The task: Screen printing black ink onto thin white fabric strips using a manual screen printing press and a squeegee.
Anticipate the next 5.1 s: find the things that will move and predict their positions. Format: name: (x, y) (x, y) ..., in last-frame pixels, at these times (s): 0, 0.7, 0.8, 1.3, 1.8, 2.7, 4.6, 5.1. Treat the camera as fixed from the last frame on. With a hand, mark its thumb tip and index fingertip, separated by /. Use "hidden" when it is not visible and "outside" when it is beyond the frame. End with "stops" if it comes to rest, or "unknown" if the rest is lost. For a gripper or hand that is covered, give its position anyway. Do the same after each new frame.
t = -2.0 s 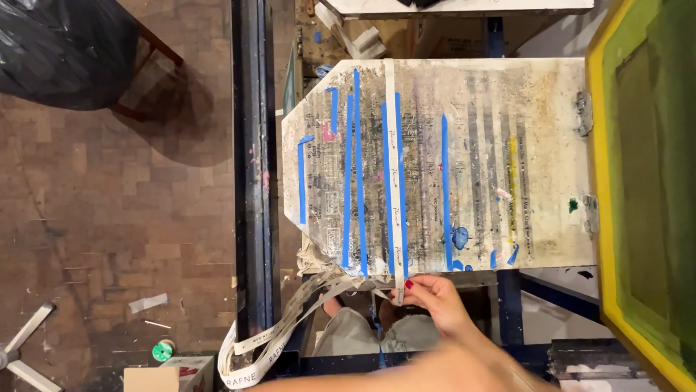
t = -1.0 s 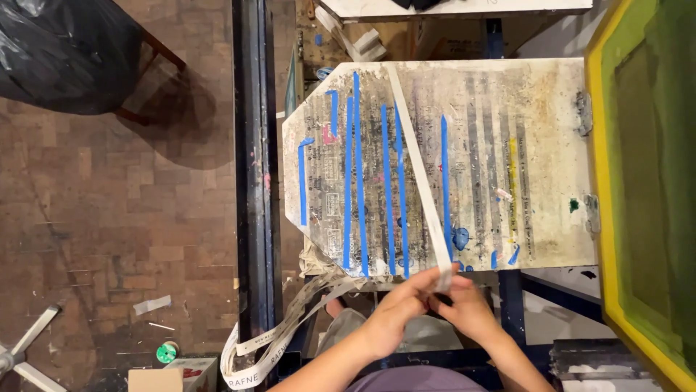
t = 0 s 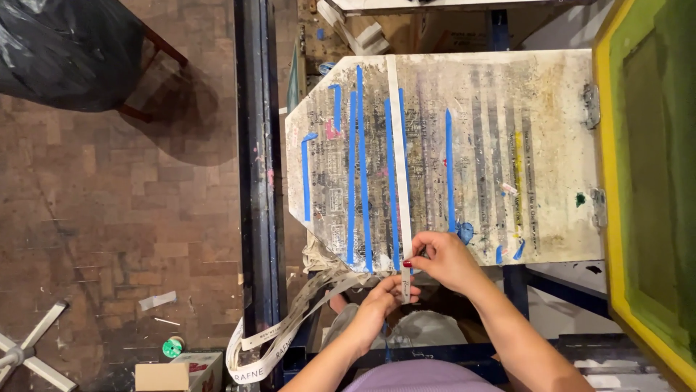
yellow-green printing screen with metal frame: (655, 174) (655, 174) (655, 174) (655, 174) (655, 174) (655, 174) (655, 174) (631, 210)
left hand: (393, 304)/(412, 283) (394, 303)/(410, 283) (394, 302)/(410, 282) (395, 300)/(409, 281) (413, 189)/(423, 186) (396, 76)/(395, 25) (382, 257)/(397, 221) (390, 273)/(402, 236)
right hand: (409, 260)/(414, 261) (406, 262)/(416, 264) (406, 263)/(416, 264) (405, 262)/(415, 265) (406, 264)/(411, 252) (409, 264)/(413, 223) unknown

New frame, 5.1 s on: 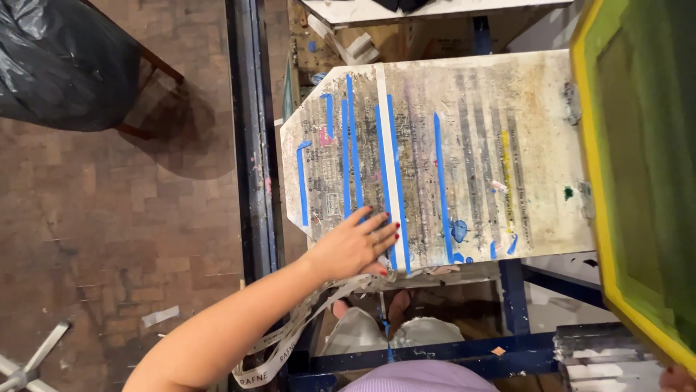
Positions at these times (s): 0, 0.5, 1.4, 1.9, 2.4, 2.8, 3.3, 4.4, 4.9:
yellow-green printing screen with metal frame: (614, 199) (589, 234) (429, 202) stops
ink-stained metal squeegee: (609, 357) (609, 357) (609, 357) (599, 350) (576, 297) (386, 81) (392, 93) (408, 214) (389, 107)
left hand: (387, 273)/(397, 237) (302, 368)/(359, 328) unknown

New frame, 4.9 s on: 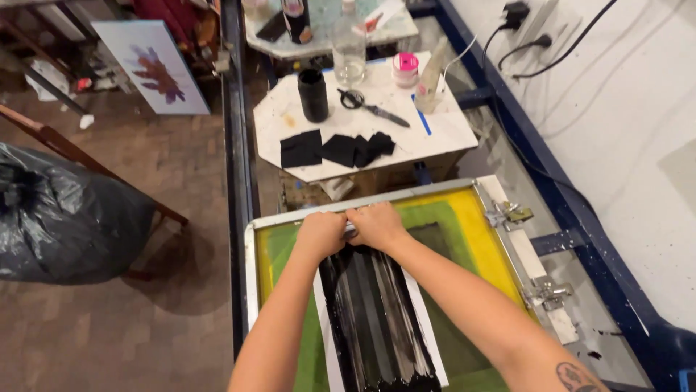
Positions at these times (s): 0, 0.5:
ink-stained metal squeegee: (350, 231) (376, 333)
left hand: (341, 241)/(340, 227) (363, 339)/(361, 328)
right hand: (355, 243)/(352, 219) (378, 344)/(380, 317)

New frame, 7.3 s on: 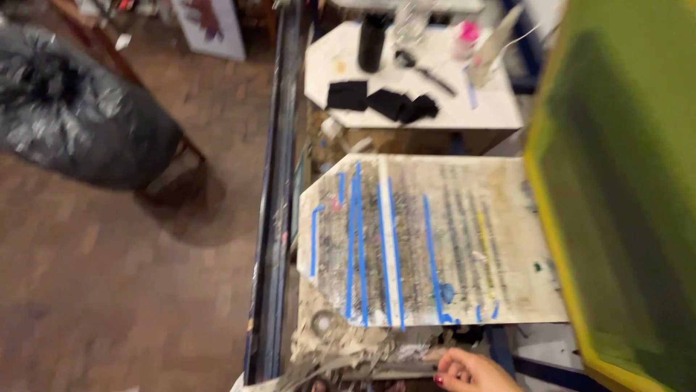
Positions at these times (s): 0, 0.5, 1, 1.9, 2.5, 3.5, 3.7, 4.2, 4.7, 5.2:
right hand: (438, 377)/(442, 373) (405, 357)/(405, 340) (401, 338)/(393, 344) (421, 337)/(417, 336) (430, 375)/(436, 388) (397, 317)/(398, 317) stops

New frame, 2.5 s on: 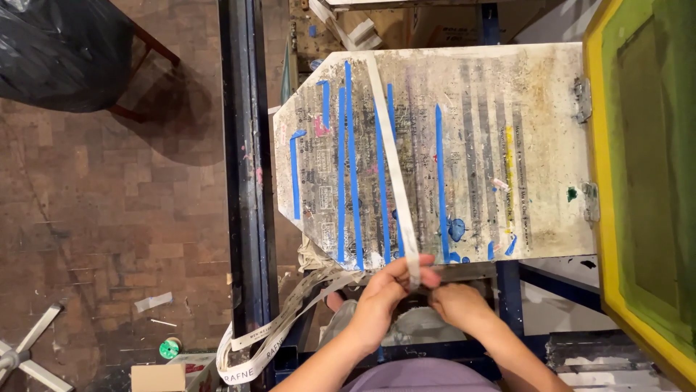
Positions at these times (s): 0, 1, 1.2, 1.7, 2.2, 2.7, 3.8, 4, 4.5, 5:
long thin white fabric strip: (395, 174) (389, 172) (385, 174) (384, 176) (385, 177) (383, 162) (389, 158) (389, 158) (389, 164) (387, 167)
left hand: (405, 289)/(433, 262) (383, 300)/(403, 277) (387, 298)/(405, 281) (388, 301)/(404, 282) (388, 302)/(404, 283) (383, 285)/(387, 270) (387, 68)/(382, 26) (388, 69)/(380, 20) (388, 73)/(382, 75) (365, 95)/(378, 92)
right hand: (437, 302)/(442, 315) (403, 258)/(404, 258) (400, 257)/(400, 257) (402, 256)/(404, 259) (403, 256)/(405, 259) (402, 254)/(405, 258) (405, 257)/(406, 215) (405, 257)/(404, 215) (403, 254)/(398, 212) (396, 282)/(392, 251)

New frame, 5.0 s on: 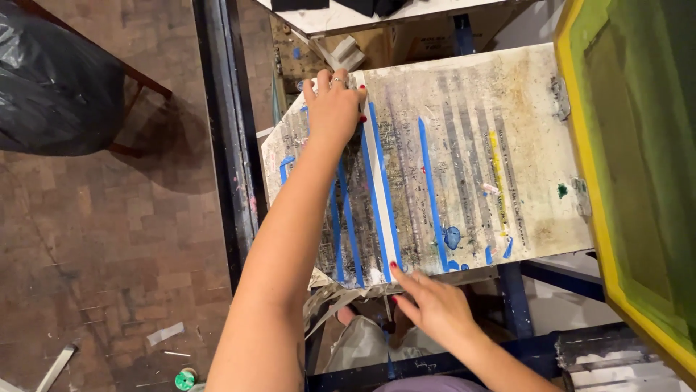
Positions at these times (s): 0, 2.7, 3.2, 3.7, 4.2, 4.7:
ink-stained metal squeegee: (609, 359) (611, 346) (367, 118) (367, 110) (390, 193) (405, 271)
right hand: (397, 297)/(390, 266) (630, 362)/(612, 349) (395, 137)/(396, 111) (373, 120)/(372, 91) (394, 212)/(399, 182) (405, 288)/(412, 258)

